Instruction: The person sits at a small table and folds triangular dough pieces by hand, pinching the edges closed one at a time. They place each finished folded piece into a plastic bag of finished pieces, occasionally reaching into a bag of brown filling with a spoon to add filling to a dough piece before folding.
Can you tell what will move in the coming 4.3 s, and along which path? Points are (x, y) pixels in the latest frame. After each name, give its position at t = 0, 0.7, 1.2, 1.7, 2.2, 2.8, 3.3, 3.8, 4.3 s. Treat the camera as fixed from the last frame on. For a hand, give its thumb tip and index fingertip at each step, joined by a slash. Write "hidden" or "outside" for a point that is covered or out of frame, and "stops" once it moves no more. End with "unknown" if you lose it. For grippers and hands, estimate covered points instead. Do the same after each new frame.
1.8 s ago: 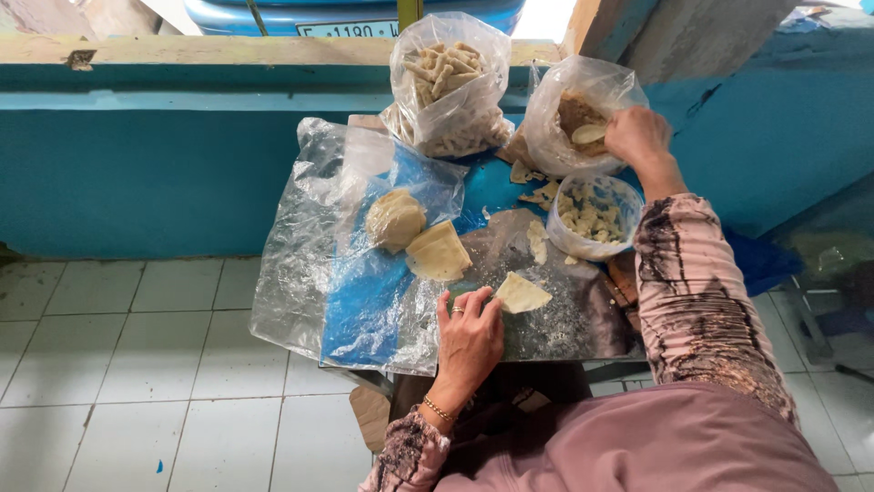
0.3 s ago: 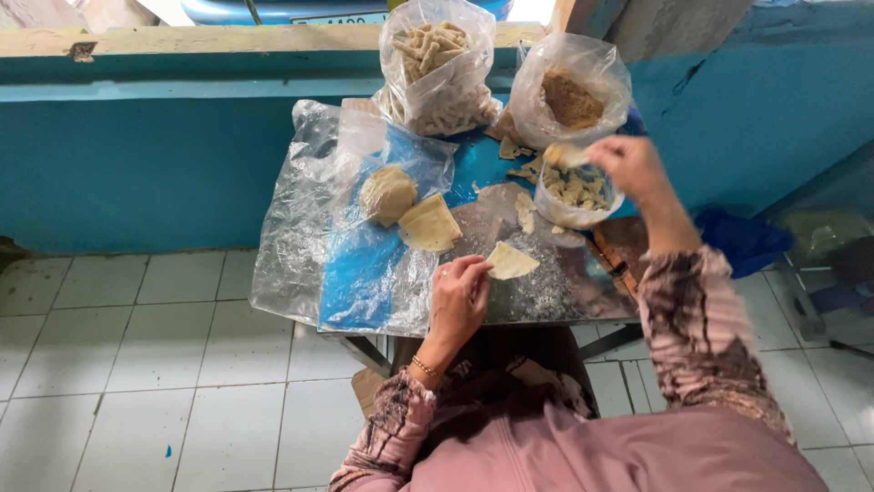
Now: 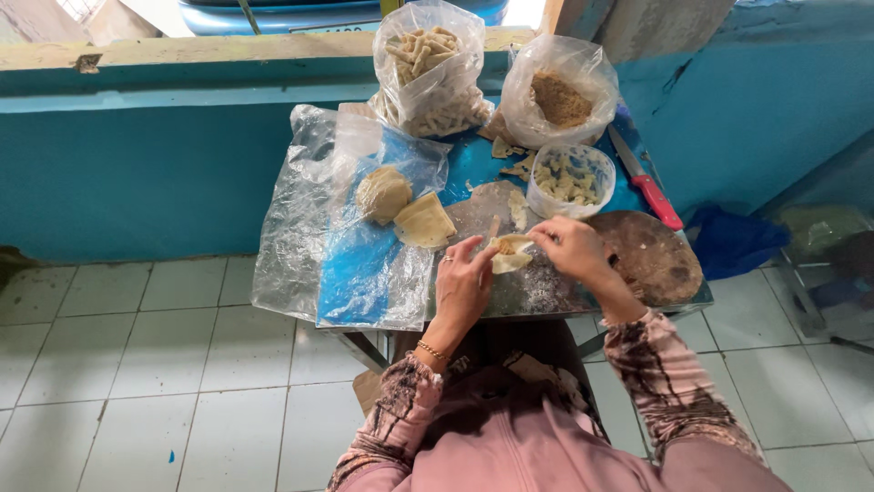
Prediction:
small pale plastic spoon: (520, 242) (524, 244) (572, 87) hidden hidden hidden hidden hidden hidden
triangular dough piece: (509, 254) (511, 252) (511, 260) (506, 258) (499, 251) (494, 244) (494, 241) (496, 250) (495, 249)
left hand: (487, 267)/(495, 250) (489, 270)/(495, 249) (494, 282)/(499, 258) (485, 269)/(479, 268) (490, 260)/(488, 250) (489, 255)/(489, 254) (486, 244)/(479, 235) (490, 256)/(491, 258) (492, 258)/(493, 258)
right hand: (534, 234)/(534, 230) (542, 234)/(542, 230) (591, 83)/(593, 81) (534, 250)/(539, 245) (511, 257)/(515, 246) (501, 259)/(500, 251) (503, 259)/(500, 248) (500, 257)/(508, 252) (500, 252)/(503, 248)

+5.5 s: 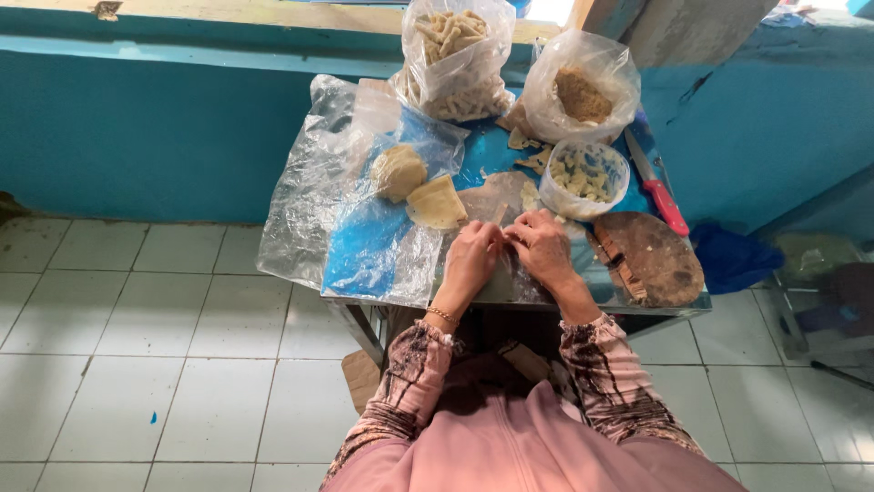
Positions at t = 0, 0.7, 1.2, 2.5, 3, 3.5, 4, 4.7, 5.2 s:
triangular dough piece: (503, 234) (489, 178) hidden hidden hidden hidden hidden hidden hidden
triangular dough piece: (436, 204) (436, 204) (436, 204) (500, 239) (507, 243) stops
left hand: (495, 239)/(497, 236) (489, 238)/(481, 226) (416, 240)/(413, 230) (494, 264)/(493, 252) (495, 266)/(494, 257) (496, 266)/(495, 257) (496, 266)/(494, 260) stops
right hand: (506, 237)/(507, 232) (503, 185)/(500, 177) (466, 76)/(460, 77) (521, 255)/(504, 242) (580, 209)/(582, 201) (585, 210)/(590, 198) (597, 210)/(596, 204) (599, 214)/(594, 204) (535, 232)/(514, 223)

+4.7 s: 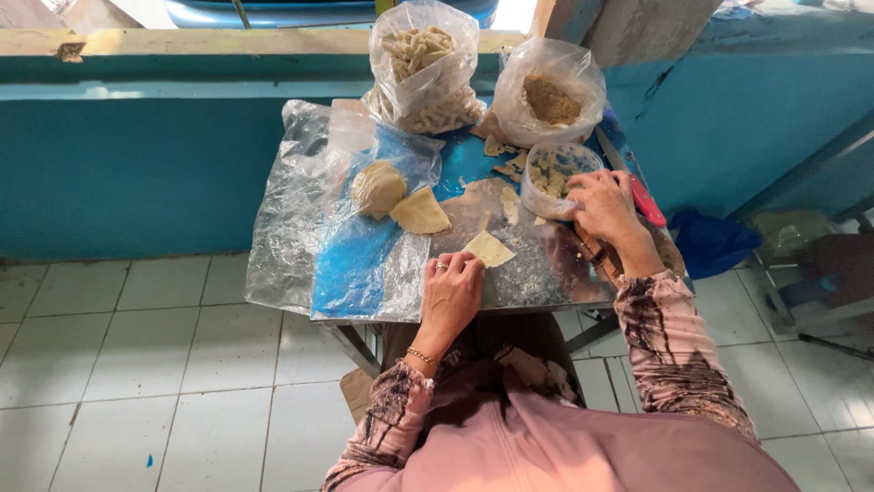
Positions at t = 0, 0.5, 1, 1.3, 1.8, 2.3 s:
left hand: (481, 272)/(479, 266) (482, 273)/(481, 271) (482, 272)/(482, 268) (483, 273)/(483, 269) (490, 287)/(486, 283) (490, 298)/(486, 290)
right hand: (576, 212)/(571, 203) (516, 236)/(495, 228) (498, 240)/(483, 230) (509, 260)/(493, 250) (570, 112)/(569, 109) (569, 130)/(563, 127)

